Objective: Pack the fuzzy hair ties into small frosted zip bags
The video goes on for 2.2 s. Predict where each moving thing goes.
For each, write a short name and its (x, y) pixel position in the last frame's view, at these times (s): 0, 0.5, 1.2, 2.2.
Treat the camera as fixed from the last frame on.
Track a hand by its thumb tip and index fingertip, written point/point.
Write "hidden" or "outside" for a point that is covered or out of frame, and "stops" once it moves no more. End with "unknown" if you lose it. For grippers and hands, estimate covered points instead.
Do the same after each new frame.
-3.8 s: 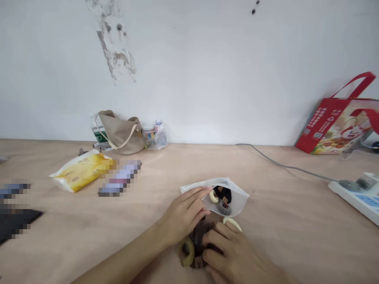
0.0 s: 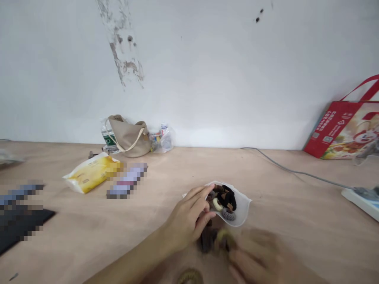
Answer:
olive fuzzy hair tie: (231, 255) (231, 255) (231, 255) (240, 254)
olive fuzzy hair tie: (224, 240) (224, 209) (222, 208) (220, 208)
right hand: (231, 248)/(229, 248) (217, 251)/(211, 245) (237, 236)/(226, 232) (255, 258)/(247, 266)

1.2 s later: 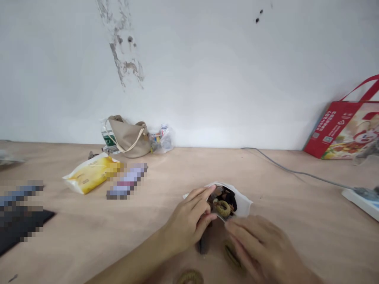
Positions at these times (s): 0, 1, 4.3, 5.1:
frosted zip bag: (224, 203) (223, 205) (222, 195) (212, 187)
olive fuzzy hair tie: (232, 255) (241, 255) (234, 203) hidden
olive fuzzy hair tie: (223, 208) (220, 209) (217, 201) hidden
olive fuzzy hair tie: (189, 278) (189, 278) (202, 228) (211, 179)
left hand: (212, 214)/(211, 220) (211, 212)/(212, 215) (207, 199)/(214, 194) (206, 188)/(198, 190)
right hand: (237, 236)/(226, 233) (255, 259)/(248, 266) (220, 221)/(210, 214) (225, 208)/(213, 204)

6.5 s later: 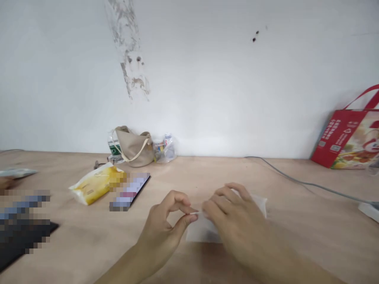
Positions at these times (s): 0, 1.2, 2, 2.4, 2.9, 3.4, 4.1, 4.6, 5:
frosted zip bag: (218, 219) (226, 243) (227, 246) (229, 247) (238, 247) (202, 234) (224, 225) (227, 220) (226, 210)
pile of fuzzy hair ties: hidden hidden hidden hidden hidden hidden hidden (225, 224) (227, 199)
left hand: (193, 210)/(185, 205) (231, 270)/(231, 222) unknown
right hand: (218, 211)/(208, 215) (227, 271)/(222, 217) (227, 259)/(227, 214) (225, 260)/(228, 215) (257, 243)/(252, 226) (245, 241)/(244, 224) (260, 226)/(264, 232) (242, 225)/(250, 239) (261, 229)/(257, 237)

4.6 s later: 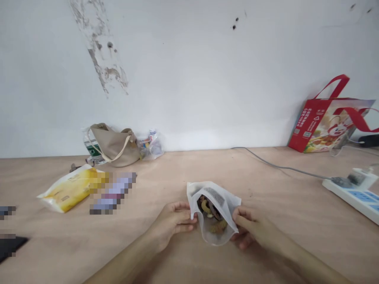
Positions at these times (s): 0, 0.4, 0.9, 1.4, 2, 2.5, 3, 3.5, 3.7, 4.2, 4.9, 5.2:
frosted zip bag: (213, 211) (212, 202) (204, 196) (185, 166) (201, 185) (203, 196) (199, 194) (205, 192) (205, 193) (208, 193) (213, 198) (214, 198)
pile of fuzzy hair ties: (211, 215) (212, 191) (206, 228) (207, 221) (208, 236) (207, 254) (200, 253) stops
olive fuzzy hair tie: hidden hidden hidden (253, 276) (253, 276) (253, 276) (253, 276) (253, 276) (253, 276) (253, 276) (215, 189) (201, 191)
left hand: (198, 214)/(194, 209) (186, 211)/(185, 207) (180, 202)/(183, 202) (179, 178)/(178, 177) (191, 190)/(193, 187) (190, 204)/(192, 198) (180, 199)/(182, 195) (187, 202)/(196, 202) (186, 200)/(197, 192) (188, 201)/(202, 185) stops
right hand: (226, 214)/(233, 225) (242, 216)/(239, 223) (236, 204)/(233, 210) (218, 189)/(212, 186) (208, 203)/(194, 207) (208, 225)/(194, 225) (223, 203)/(215, 198) (226, 201)/(212, 185) (228, 202)/(212, 183) (241, 207)/(228, 196) (238, 211)/(226, 201) (227, 236)/(223, 234)

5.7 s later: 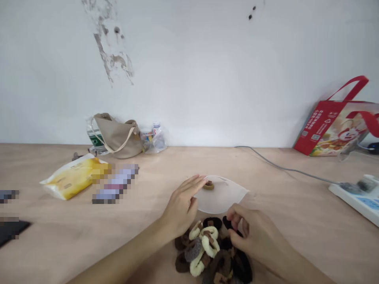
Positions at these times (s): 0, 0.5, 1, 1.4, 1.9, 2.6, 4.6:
black fuzzy hair tie: (229, 223) (220, 182) (219, 183) (220, 183) (219, 184) (219, 183) hidden
black fuzzy hair tie: (243, 268) (244, 269) (248, 249) (208, 193) (207, 194) (207, 194) hidden
black fuzzy hair tie: hidden hidden hidden hidden hidden (229, 259) (215, 205)
left hand: (191, 198)/(210, 179) (189, 197)/(208, 178) (189, 197)/(208, 178) (190, 198)/(209, 179) (190, 198)/(209, 179) (190, 198)/(210, 179) (193, 206)/(213, 187)
right hand: (234, 230)/(228, 226) (241, 273)/(239, 271) (243, 249)/(240, 247) (237, 252)/(234, 260) (227, 275)/(224, 276) (240, 255)/(234, 261) (228, 269)/(231, 267)

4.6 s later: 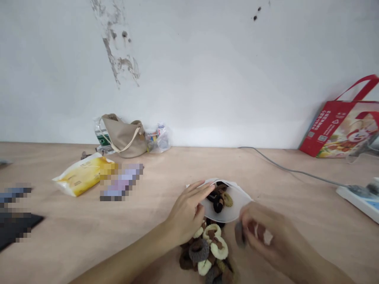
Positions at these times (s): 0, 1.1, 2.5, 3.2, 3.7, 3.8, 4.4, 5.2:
frosted zip bag: (223, 200) (225, 201) (224, 201) (225, 202) (224, 197) (227, 194) (221, 184) (227, 199)
gray fuzzy hair tie: (240, 233) (219, 194) hidden hidden hidden hidden hidden hidden
gray fuzzy hair tie: (214, 275) (214, 275) (217, 272) (234, 218) (230, 196) hidden hidden hidden
cream fuzzy hair tie: (219, 248) (223, 241) (220, 192) (221, 194) hidden hidden hidden hidden
cream fuzzy hair tie: (204, 267) (204, 267) (209, 262) (226, 224) (224, 202) (229, 194) hidden hidden
cream fuzzy hair tie: (212, 231) (212, 231) (212, 231) (212, 231) (212, 231) (212, 231) (211, 230) (222, 197)
left hand: (197, 205)/(217, 187) (197, 205)/(217, 186) (197, 207)/(216, 188) (198, 207)/(217, 188) (198, 206)/(219, 187) (198, 202)/(218, 183) (198, 187)/(210, 172) (202, 200)/(223, 184)
right hand: (231, 268)/(235, 267) (234, 251)/(221, 252) (215, 279)/(221, 283) (217, 254)/(223, 265) (231, 237)/(215, 230) (233, 232)/(218, 225) (224, 248)/(211, 240) (238, 226)/(223, 215)

